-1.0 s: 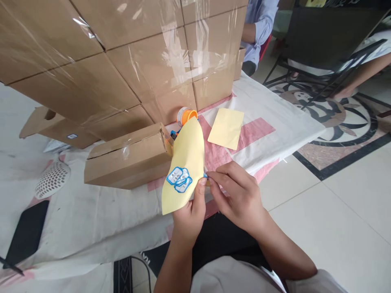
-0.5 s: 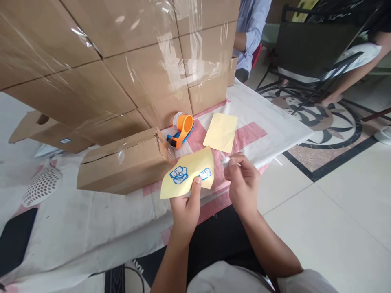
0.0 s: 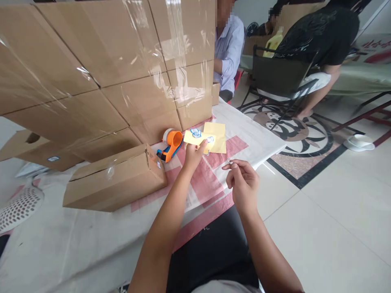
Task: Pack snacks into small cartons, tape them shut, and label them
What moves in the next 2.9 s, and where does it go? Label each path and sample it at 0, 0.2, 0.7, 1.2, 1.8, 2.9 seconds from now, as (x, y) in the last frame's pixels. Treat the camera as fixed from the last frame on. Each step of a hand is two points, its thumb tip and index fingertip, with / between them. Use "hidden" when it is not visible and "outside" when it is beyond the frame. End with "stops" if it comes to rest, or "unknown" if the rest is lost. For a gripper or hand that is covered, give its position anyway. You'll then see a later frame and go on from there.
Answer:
small cardboard carton: (115, 179) (115, 179) (115, 179) (115, 179) (121, 171) (112, 179)
small blue-bordered label: (228, 166) (227, 168) (226, 169) (199, 176) (159, 165) (159, 171)
left hand: (210, 139)/(207, 139) (206, 144)/(204, 142) (207, 148)/(200, 152) (197, 174)/(200, 180) (122, 176)/(122, 164) (124, 183)/(125, 171)
right hand: (234, 163)/(230, 165) (235, 167)/(230, 170) (228, 172)/(231, 166) (203, 176)/(201, 172) (163, 163)/(159, 165) (159, 194)/(156, 164)

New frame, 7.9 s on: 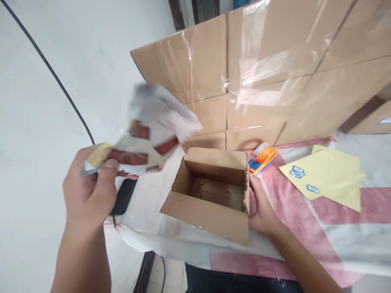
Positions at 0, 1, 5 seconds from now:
small cardboard carton: (209, 194) (211, 183) (207, 188)
white and red snack packet: (147, 133) (233, 197) (231, 187)
large wall of taped cardboard boxes: (269, 81) (269, 81) (260, 76)
left hand: (124, 165)/(124, 153) (206, 189)/(207, 174) (186, 133)/(179, 126)
right hand: (232, 215)/(246, 173) (240, 211)/(258, 175) (323, 106)/(388, 92)

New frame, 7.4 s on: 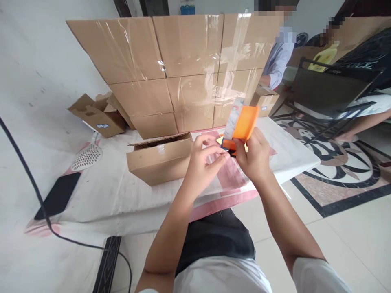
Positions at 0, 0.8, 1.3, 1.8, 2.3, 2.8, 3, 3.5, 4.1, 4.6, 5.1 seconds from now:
yellow sheet with stickers: (221, 141) (221, 141) (221, 141) (221, 141) (221, 141) (221, 141) (221, 141) (221, 141) (237, 144) (243, 153) (230, 141)
orange and blue tape dispenser: (238, 128) (227, 136) (234, 127) (207, 133) (209, 131) stops
strip of clear tape: hidden (221, 157) (218, 173) (209, 169) (195, 157) (163, 153) (163, 154) (162, 151) (161, 147) stops
left hand: (226, 154)/(226, 156) (223, 163)/(209, 166) (223, 167)/(212, 170) (214, 164)/(202, 171) (187, 164)/(178, 170) (163, 161)/(154, 147) (168, 164)/(163, 152) (174, 165)/(170, 152) (181, 169)/(176, 151) (219, 165)/(222, 165) (215, 142)/(215, 137)
right hand: (239, 137)/(238, 142) (230, 126)/(235, 137) (243, 110)/(237, 123) (212, 134)/(213, 139) (205, 138)/(206, 144) (162, 141)/(161, 146) (164, 145)/(162, 149) (193, 136)/(196, 135) (228, 143)/(222, 139) (231, 147)/(230, 146) (221, 140)/(216, 132)

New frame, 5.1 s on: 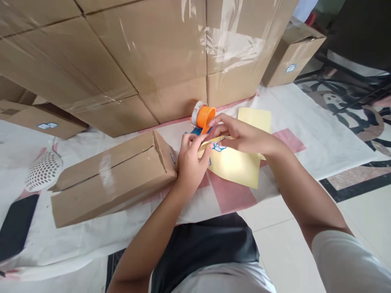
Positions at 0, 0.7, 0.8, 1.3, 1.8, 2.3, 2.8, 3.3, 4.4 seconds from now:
yellow sheet with stickers: (233, 162) (229, 162) (228, 159) (215, 153) (209, 149) (209, 149) (215, 150) (227, 157) (227, 157)
small blue-bordered label: hidden (216, 149) (216, 147) (210, 143) (207, 142) (209, 143) (230, 123) (214, 145) (210, 151)
left hand: (210, 145)/(208, 135) (216, 155)/(208, 138) (214, 153)/(200, 134) (207, 148)/(193, 139) (206, 147)/(193, 141) (209, 149)/(193, 142) (208, 148)/(195, 141) (203, 146)/(207, 146) (208, 152)/(208, 148)
right hand: (218, 146)/(208, 130) (213, 139)/(205, 137) (214, 140)/(206, 135) (215, 145)/(211, 142) (208, 156)/(206, 148) (213, 147)/(212, 151) (233, 126)/(236, 131) (217, 146)/(214, 150) (213, 151)/(213, 157)

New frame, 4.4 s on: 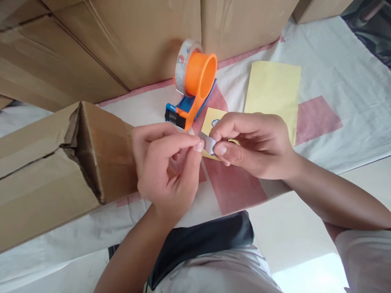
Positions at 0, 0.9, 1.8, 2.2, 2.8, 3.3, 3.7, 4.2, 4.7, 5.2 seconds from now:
small blue-bordered label: (208, 143) (206, 149) (205, 145) (204, 146) (196, 143) (178, 137) (181, 145) (187, 202) (166, 222) (146, 155)
small white label piece: hidden hidden hidden hidden (212, 144) (224, 135) (233, 126) (240, 127) stops
right hand: (215, 146)/(215, 153) (212, 146)/(210, 156) (212, 146)/(215, 155) (213, 146)/(224, 155) (211, 145)/(229, 152) (229, 130)/(250, 141) (231, 124)/(248, 124) (188, 220)/(191, 214) (157, 256)/(174, 233) (147, 151)/(157, 165)

